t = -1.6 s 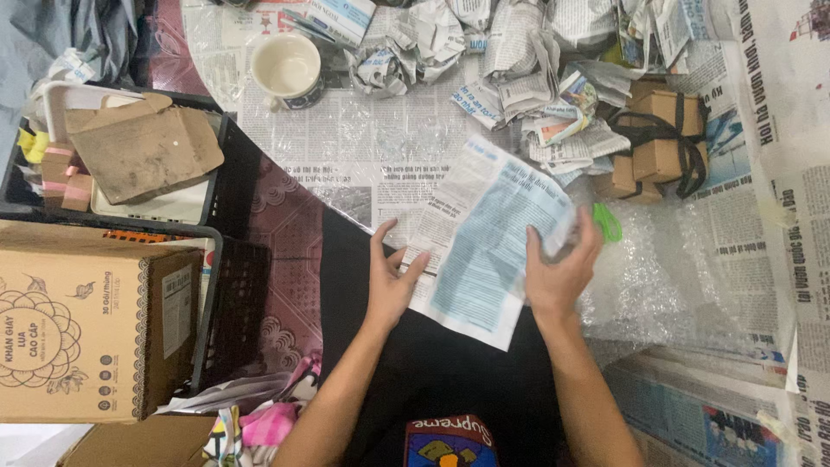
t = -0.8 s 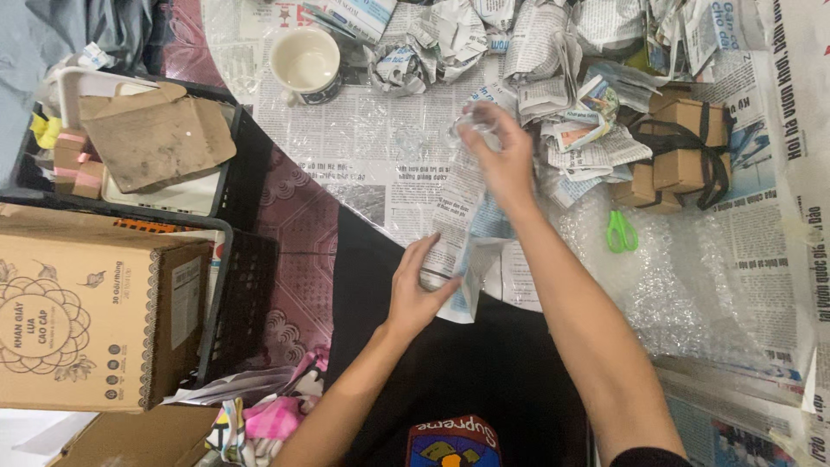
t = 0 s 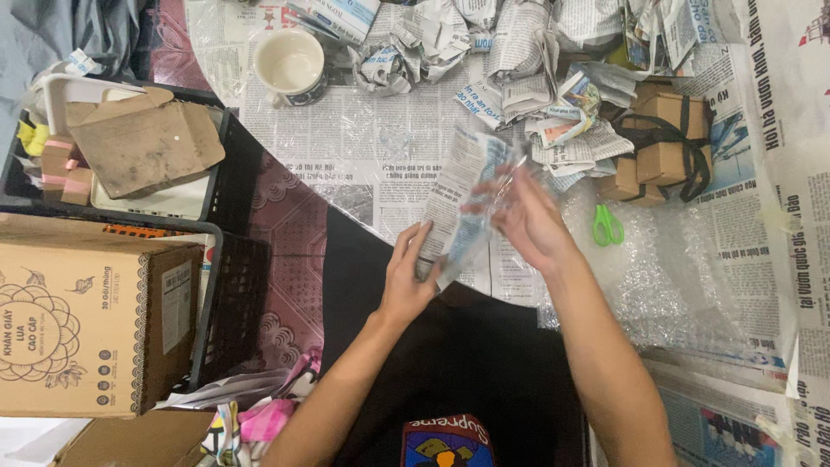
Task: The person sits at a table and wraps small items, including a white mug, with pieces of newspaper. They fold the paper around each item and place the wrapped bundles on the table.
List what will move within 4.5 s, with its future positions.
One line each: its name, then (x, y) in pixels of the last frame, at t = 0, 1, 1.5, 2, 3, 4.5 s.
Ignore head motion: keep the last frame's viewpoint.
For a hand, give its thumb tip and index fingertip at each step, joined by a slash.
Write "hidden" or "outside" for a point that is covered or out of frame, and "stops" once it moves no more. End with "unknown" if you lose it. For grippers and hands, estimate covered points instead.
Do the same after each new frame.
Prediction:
newspaper piece with blue panel: (464, 208) (475, 208) (487, 208) (469, 203) (468, 190) (467, 191)
small clear glass: (503, 189) (475, 262) (470, 262) (475, 262) hidden hidden
left hand: (444, 263)/(430, 222) (409, 256)/(392, 233) (417, 285)/(421, 246) (436, 269)/(415, 239) (434, 252)/(426, 253) (444, 252)/(409, 202)
right hand: (523, 169)/(498, 171) (456, 270)/(457, 243) (457, 275)/(455, 250) (457, 270)/(458, 247) (476, 241)/(475, 231) (470, 256)/(469, 228)

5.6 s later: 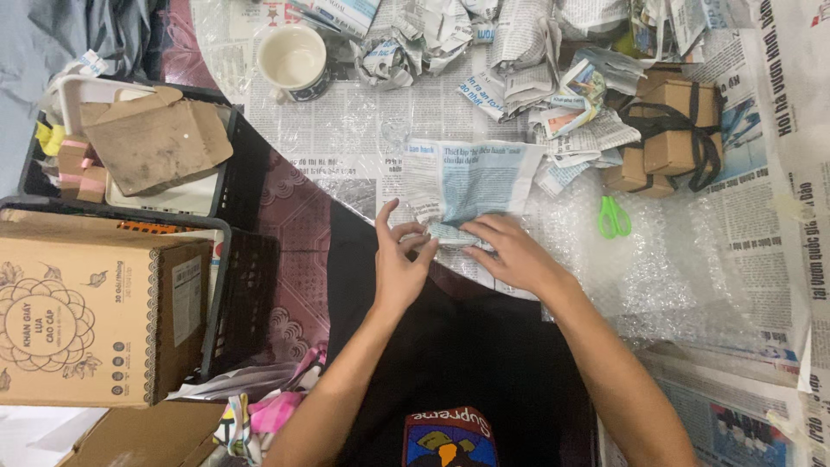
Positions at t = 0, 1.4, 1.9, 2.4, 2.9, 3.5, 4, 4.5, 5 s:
newspaper piece with blue panel: (467, 192) (461, 192) (463, 194) (464, 217) (470, 223) (472, 209) (475, 200) (473, 197) (474, 188)
left hand: (434, 242)/(392, 201) (444, 239)/(399, 177) (442, 236)/(399, 196) (447, 246)/(444, 216) (452, 257)/(455, 224) (453, 240)/(450, 212) (453, 225)/(452, 207) (449, 242)/(450, 220) (450, 229)/(447, 214)
right hand: (463, 253)/(463, 227) (466, 246)/(463, 227) (467, 246)/(463, 227) (469, 241)/(475, 229) (468, 244)/(477, 228) (474, 247)/(472, 228) (473, 225)/(475, 216) (473, 228)/(467, 212) (464, 231)/(454, 197)

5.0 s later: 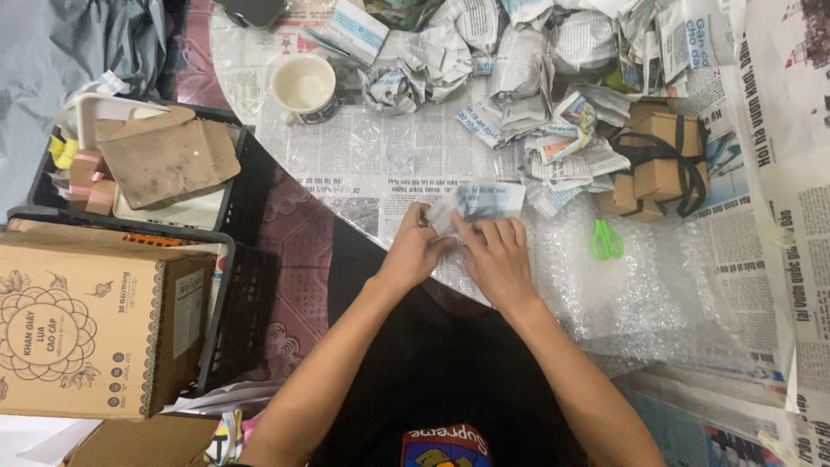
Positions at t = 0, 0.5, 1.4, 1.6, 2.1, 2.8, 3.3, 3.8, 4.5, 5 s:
newspaper piece with blue panel: (475, 208) (476, 223) (476, 260) (477, 256) (480, 261) (473, 277) (469, 277) (471, 285) (446, 318) (460, 313)
left hand: (451, 246)/(448, 232) (451, 248)/(455, 237) (452, 269)/(460, 268) (469, 295)/(465, 269) (456, 278)/(457, 272) (475, 305)/(468, 274) (436, 267)/(445, 276) (460, 275)/(460, 281) (453, 304)/(471, 286) (464, 306)/(486, 290)
right hand: (465, 249)/(456, 215) (468, 244)/(532, 175) (481, 277)/(480, 249) (487, 268)/(484, 249) (492, 270)/(484, 245) (485, 264)/(489, 254) (465, 266)/(473, 269) (475, 263)/(487, 267) (460, 284)/(450, 255) (469, 297)/(465, 263)

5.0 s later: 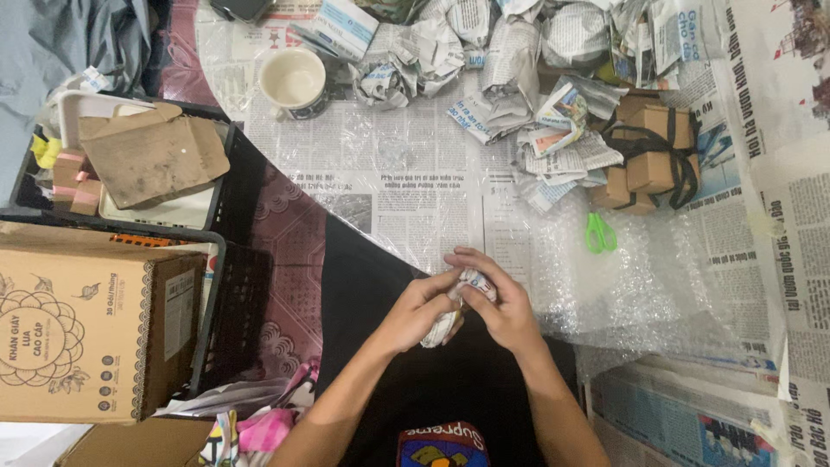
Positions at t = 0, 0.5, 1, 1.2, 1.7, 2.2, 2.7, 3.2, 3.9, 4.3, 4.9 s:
newspaper piece with blue panel: (454, 306) (447, 309) (456, 304) (453, 314) (458, 316) (467, 296) (477, 255) (467, 227) (466, 172) (488, 127) (479, 101)
left hand: (458, 300)/(480, 283) (450, 273)/(469, 289) (466, 272)/(491, 260) (471, 280)/(489, 300) (477, 277)/(491, 310) (472, 333)/(466, 301) (477, 271)/(467, 266) (474, 242)/(471, 237) (475, 194)/(469, 197) (498, 128)/(489, 105) (460, 61)/(461, 87)
right hand: (463, 290)/(458, 256) (454, 280)/(450, 257) (478, 293)/(487, 277) (483, 304)/(494, 296) (480, 303)/(502, 296) (466, 296)/(482, 286) (473, 274)/(467, 231) (458, 232)/(456, 193) (458, 168)/(454, 135) (521, 105)/(509, 102) (501, 102)/(493, 101)

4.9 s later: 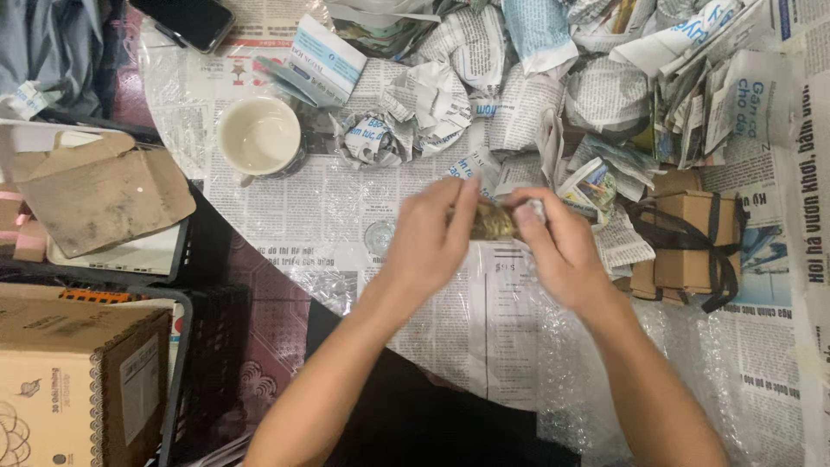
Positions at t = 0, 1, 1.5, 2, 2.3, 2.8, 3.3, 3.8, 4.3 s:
small clear glass: (381, 239) (381, 239) (381, 239) (381, 239) (382, 239) (416, 276) (421, 315) (408, 314) (402, 367)
newspaper piece with red masthead: (521, 174) (521, 174) (521, 174) (521, 174) (521, 174) (521, 174) (521, 174) (558, 183) (476, 309)
left hand: (474, 187)/(473, 208) (335, 302)/(334, 292) (332, 302)/(327, 289) (370, 286)/(321, 243) (389, 257)/(371, 220) (435, 288)/(423, 262) (442, 322)/(429, 295) (411, 311)/(414, 302) (440, 370)/(414, 342)

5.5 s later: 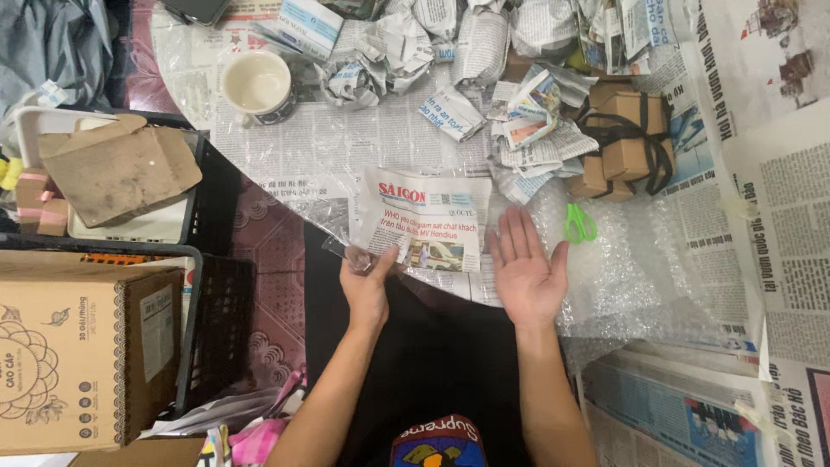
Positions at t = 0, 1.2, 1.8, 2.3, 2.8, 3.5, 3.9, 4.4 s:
small clear glass: (355, 258) (242, 258) (425, 230) (430, 238) hidden hidden hidden hidden
newspaper piece with red masthead: (428, 223) (414, 224) (419, 174) (424, 177) (424, 178) (424, 176) (435, 170) (426, 164)
left hand: (393, 250)/(376, 245) (237, 261)/(273, 252) (423, 245)/(420, 219) (428, 252)/(427, 215) (431, 280)/(424, 222) (425, 267)/(425, 218) (412, 247)/(418, 225) (420, 222)/(419, 216)
right hand: (568, 242)/(521, 214) (441, 263)/(441, 262) (464, 248)/(451, 226) (468, 264)/(462, 242) (461, 254)/(472, 215) (441, 250)/(457, 214) (459, 227)/(461, 222) (460, 227)/(452, 222)

